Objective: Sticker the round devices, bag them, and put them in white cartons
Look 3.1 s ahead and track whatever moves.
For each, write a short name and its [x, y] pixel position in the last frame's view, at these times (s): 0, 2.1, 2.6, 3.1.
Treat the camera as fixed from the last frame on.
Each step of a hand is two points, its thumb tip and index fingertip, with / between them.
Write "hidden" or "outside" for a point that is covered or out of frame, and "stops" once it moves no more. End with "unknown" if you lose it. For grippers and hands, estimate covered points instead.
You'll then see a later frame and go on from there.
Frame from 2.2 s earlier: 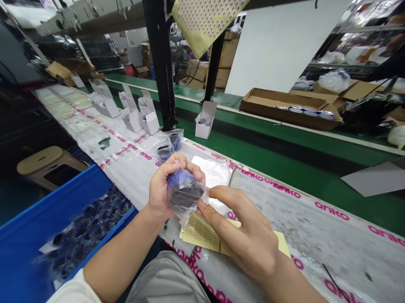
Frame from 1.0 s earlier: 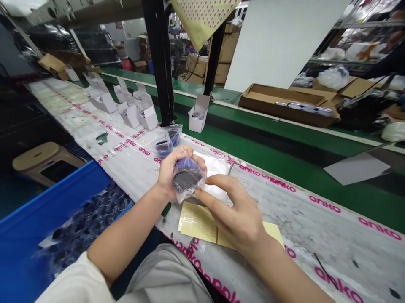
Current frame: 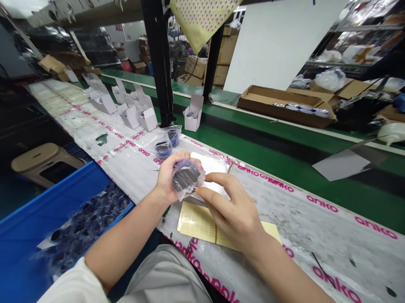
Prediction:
bagged round blue device: [186, 176] [200, 140] stops
left hand: [186, 156]/[185, 160] [212, 170]/[209, 163] unknown
right hand: [210, 191]/[197, 193] [277, 207]/[274, 200] [260, 213]/[258, 207] [258, 209]/[256, 203]

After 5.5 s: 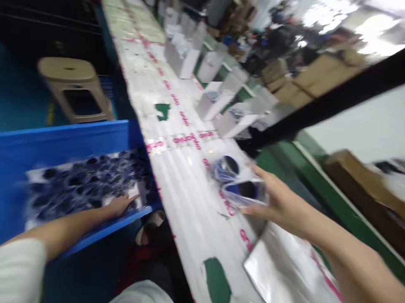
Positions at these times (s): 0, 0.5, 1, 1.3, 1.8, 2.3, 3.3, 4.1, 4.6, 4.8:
bagged round blue device: [244, 192] [263, 188] [315, 217] outside outside hidden outside outside hidden hidden
bagged round blue device: hidden hidden hidden [253, 188] [300, 217] [299, 211] stops
small white carton: outside outside outside outside outside [357, 238] [332, 243] [345, 227] [356, 205] [359, 207]
right hand: [242, 201]/[246, 165] [231, 192]/[240, 164] [271, 206]/[279, 181] outside outside outside outside outside outside outside

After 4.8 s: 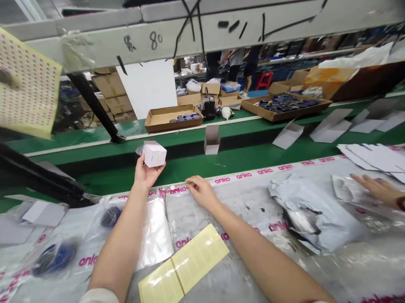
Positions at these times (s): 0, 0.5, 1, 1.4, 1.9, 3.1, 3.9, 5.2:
bagged round blue device: hidden hidden hidden [159, 154] [158, 164] hidden hidden [131, 167]
small white carton: [154, 155] [152, 155] [153, 152] [159, 155] [155, 165] [149, 166] [144, 173] [131, 165]
small white carton: [44, 213] [44, 213] [44, 213] [44, 213] [44, 213] [44, 213] [44, 213] outside
left hand: [145, 153]/[151, 151] [143, 153]/[150, 150] [155, 156]/[150, 151] [167, 165]/[155, 152] [165, 172]/[157, 158] [165, 172]/[157, 159] [125, 171]/[120, 155] unknown
right hand: [190, 185]/[184, 182] [188, 186]/[184, 186] [189, 186]/[184, 187] [182, 183]/[176, 182] [159, 159]/[161, 163] [158, 166]/[157, 164] [161, 172]/[147, 163] [179, 197]/[177, 182]

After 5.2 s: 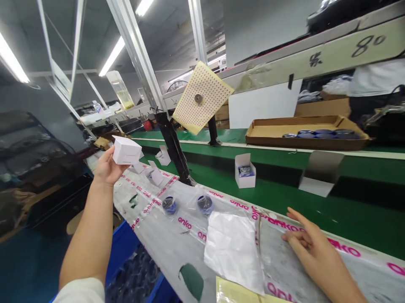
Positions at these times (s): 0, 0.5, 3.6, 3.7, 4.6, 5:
bagged round blue device: [204, 204] [204, 204] [302, 226] [303, 227] [311, 229] [276, 168]
small white carton: [320, 176] [320, 176] [320, 176] [320, 176] [276, 171] [267, 175]
small white carton: [127, 151] [148, 159] hidden hidden [165, 179] [165, 179]
left hand: [116, 145]/[123, 144] [148, 156]/[146, 151] unknown
right hand: [286, 229]/[285, 209] [287, 230]/[283, 210] [288, 233]/[293, 207] [284, 233]/[295, 206] [309, 236]/[302, 206] [273, 173]/[279, 156]

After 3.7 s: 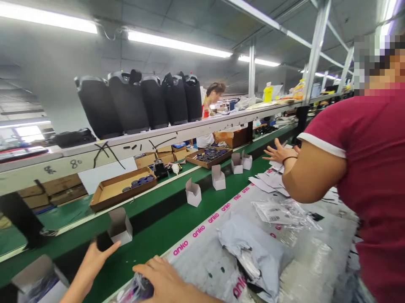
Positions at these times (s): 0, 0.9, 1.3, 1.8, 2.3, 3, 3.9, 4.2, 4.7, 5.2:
bagged round blue device: [142, 286] [139, 288] [105, 246] [101, 258] [101, 258] [102, 257] [62, 284] stops
small white carton: [120, 228] [102, 251] [101, 259] [102, 253] [97, 247] [101, 258] [64, 284] stops
left hand: [120, 239]/[108, 231] [119, 259]/[105, 241] [120, 260]/[105, 247] [115, 263]/[102, 249] [102, 257]/[97, 248] [94, 250]/[94, 248] outside unknown
right hand: outside/[132, 268] [139, 299]/[131, 268] [103, 254]/[102, 232] [99, 278]/[97, 260] [95, 280]/[90, 261] outside outside outside outside outside

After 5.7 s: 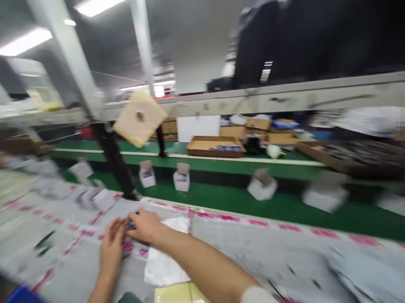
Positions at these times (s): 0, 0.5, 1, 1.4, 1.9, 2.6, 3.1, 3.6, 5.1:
bagged round blue device: [130, 224] [233, 194] [334, 188] [302, 174] [229, 182] [223, 183] [222, 182] [220, 184] hidden
small white carton: [262, 185] [262, 185] [261, 181] [237, 185] [227, 186] [222, 184] [220, 185] [219, 184] [211, 167]
left hand: [127, 225]/[122, 220] [198, 189]/[194, 185] [270, 191]/[256, 176] [239, 198]/[235, 182] [229, 195]/[224, 181] [226, 194]/[221, 180] [224, 195]/[219, 180] [222, 196]/[217, 180] [206, 162]/[209, 163]
right hand: [128, 235]/[131, 219] [239, 190]/[236, 185] [356, 179]/[345, 178] [308, 171]/[311, 161] [226, 183]/[226, 175] [223, 185]/[219, 178] [221, 185]/[220, 183] [221, 192]/[216, 187] [241, 216]/[235, 204]

